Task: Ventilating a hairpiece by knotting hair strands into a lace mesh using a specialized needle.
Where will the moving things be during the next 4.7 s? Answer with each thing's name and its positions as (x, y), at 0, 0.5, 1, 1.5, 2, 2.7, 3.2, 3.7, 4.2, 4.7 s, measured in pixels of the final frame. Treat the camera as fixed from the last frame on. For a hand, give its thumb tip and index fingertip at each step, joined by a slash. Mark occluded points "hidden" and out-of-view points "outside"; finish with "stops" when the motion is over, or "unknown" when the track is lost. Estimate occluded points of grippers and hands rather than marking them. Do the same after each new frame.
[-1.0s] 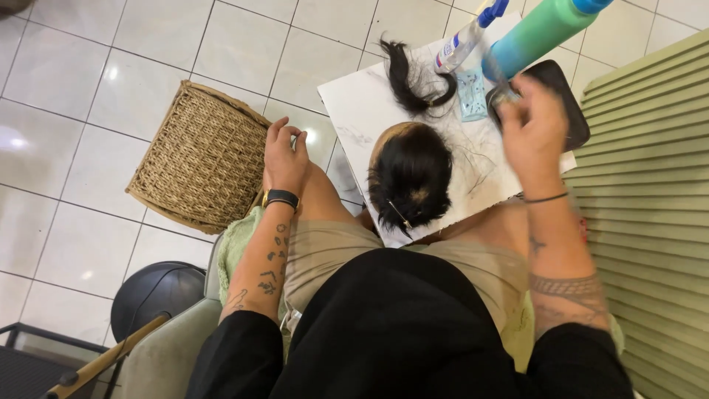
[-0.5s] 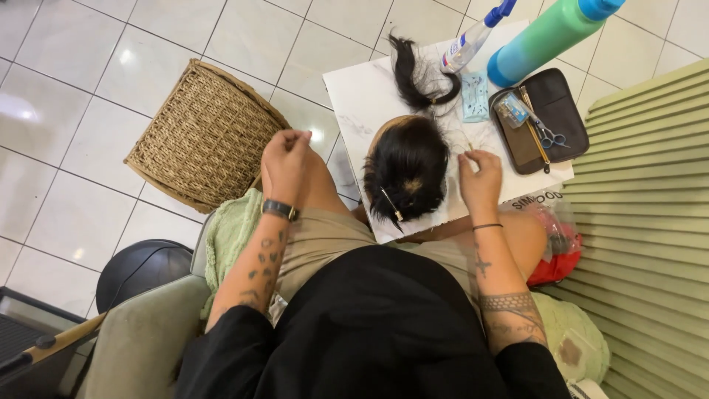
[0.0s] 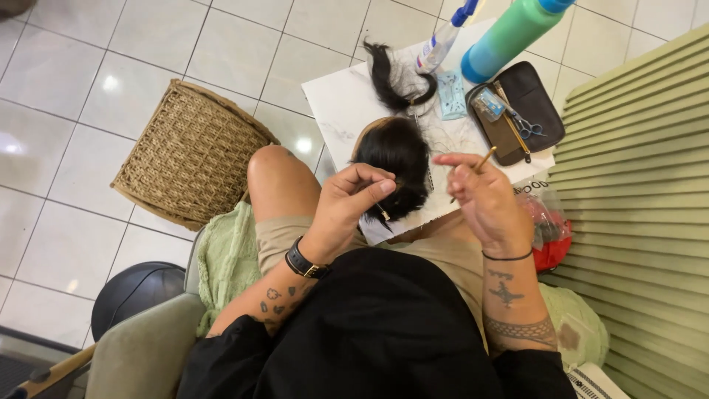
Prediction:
wooden-handled ventilating needle: (475, 172) (464, 190) (466, 191) (439, 192) (429, 184) (447, 172) (449, 172) (518, 152) (455, 186) (420, 177)
thin bunch of dark hair strands: (395, 181) (403, 210) (394, 194) (388, 185) (390, 184) (400, 179) (396, 181) (397, 180) (383, 186) (392, 191)
left hand: (392, 184)/(386, 182) (402, 218)/(398, 211) (388, 198)/(389, 199) (372, 178)/(380, 182) (383, 184)/(393, 188) (387, 189)/(395, 180) (383, 187)/(388, 180) (381, 189)/(384, 179) (379, 190)/(377, 184) (391, 196)/(389, 192)
right hand: (456, 167)/(444, 153) (449, 202)/(431, 192) (452, 207)/(432, 193) (406, 203)/(407, 183) (393, 186)/(396, 177) (417, 167)/(418, 168) (414, 174)/(413, 161) (482, 140)/(521, 108) (425, 195)/(421, 188) (399, 190)/(399, 184)

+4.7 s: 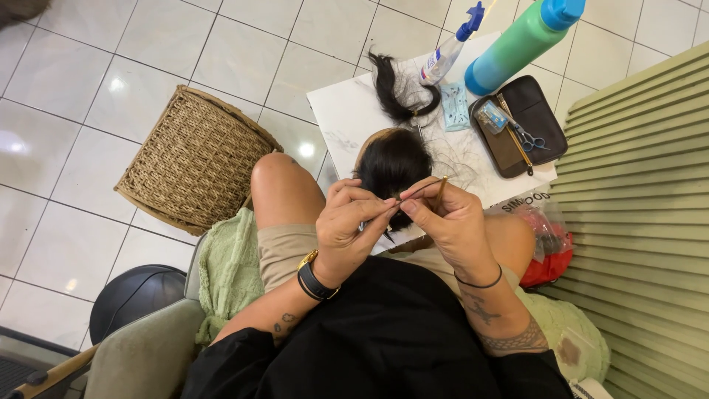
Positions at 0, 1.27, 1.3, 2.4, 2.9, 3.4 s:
wooden-handled ventilating needle: (424, 190) (406, 195) (405, 194) (423, 194) (439, 183) hidden
thin bunch of dark hair strands: (397, 203) (388, 203) (387, 202) (381, 197) (380, 186) (373, 189)
left hand: (396, 208)/(394, 204) (385, 208)/(384, 201) (384, 208)/(383, 202) (378, 188)/(378, 187) (354, 172)/(354, 172) (372, 192)/(373, 172)
right hand: (403, 201)/(403, 195) (382, 212)/(387, 211) (381, 211)/(386, 210) (395, 207)/(397, 209) (411, 197)/(412, 196) (425, 184)/(425, 150)

